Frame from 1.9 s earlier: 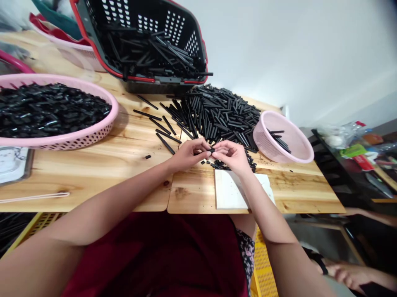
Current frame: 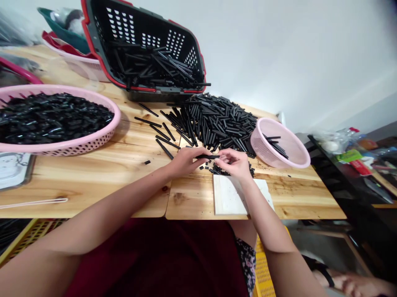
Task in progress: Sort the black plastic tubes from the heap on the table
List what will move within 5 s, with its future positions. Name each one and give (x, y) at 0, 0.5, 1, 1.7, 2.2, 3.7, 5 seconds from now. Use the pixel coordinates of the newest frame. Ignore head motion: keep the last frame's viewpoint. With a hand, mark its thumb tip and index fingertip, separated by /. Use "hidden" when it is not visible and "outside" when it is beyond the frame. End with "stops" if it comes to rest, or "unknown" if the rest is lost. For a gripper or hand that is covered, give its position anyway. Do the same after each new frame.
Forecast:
black plastic tube: (207, 157) (206, 157) (209, 162) (203, 152) (218, 159) (213, 169) (288, 135)
left hand: (207, 160)/(211, 156) (209, 161)/(212, 157) (210, 165)/(210, 162) (211, 153)/(210, 158) (215, 165)/(214, 166) (217, 172)/(215, 171) (185, 141)/(182, 140)
right hand: (215, 161)/(217, 158) (216, 161)/(216, 157) (215, 166)/(209, 157) (202, 174)/(205, 172) (219, 157)/(218, 159) (226, 171)/(227, 183) (302, 152)/(301, 149)

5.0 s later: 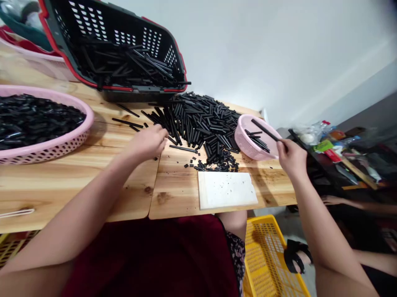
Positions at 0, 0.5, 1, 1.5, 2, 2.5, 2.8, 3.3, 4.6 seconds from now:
black plastic tube: (184, 148) (184, 148) (184, 147) (181, 146) (190, 147) (188, 148) (192, 147) (190, 150) (186, 152)
left hand: (167, 141)/(165, 140) (171, 145)/(169, 145) (179, 148)/(179, 145) (179, 138)/(178, 140) (185, 149)/(179, 148) (182, 151)/(191, 152) (188, 149)/(194, 150) (189, 155)/(195, 150) (189, 153)/(191, 153)
right hand: (278, 145)/(278, 143) (211, 155)/(207, 153) (202, 167)/(200, 166) (193, 167)/(191, 165) (196, 154)/(201, 155) (200, 149)/(201, 145) (201, 147)/(203, 145) (199, 148)/(202, 147) (193, 151)/(192, 148)

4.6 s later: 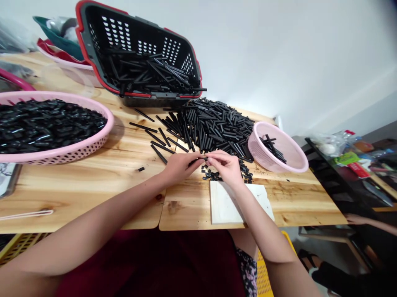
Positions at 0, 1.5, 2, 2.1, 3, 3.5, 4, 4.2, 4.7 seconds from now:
black plastic tube: (199, 159) (200, 156) (210, 151) (211, 149) (231, 140) (240, 140) (247, 135) (241, 137) (227, 145)
short black plastic tube: hidden hidden hidden hidden hidden hidden hidden (207, 141) (193, 140)
left hand: (203, 161)/(203, 160) (180, 146)/(176, 149) (167, 156)/(165, 148) (175, 152)/(174, 145) (201, 148)/(198, 144) (212, 143)/(207, 139) (215, 146)/(214, 147) (213, 144)/(212, 140) (194, 138)/(191, 139)
right hand: (208, 160)/(206, 156) (215, 160)/(215, 158) (225, 155)/(224, 152) (227, 154)/(227, 151) (242, 147)/(241, 145) (257, 142)/(255, 141) (260, 142)/(258, 142) (253, 143)/(252, 142) (239, 151)/(239, 148)

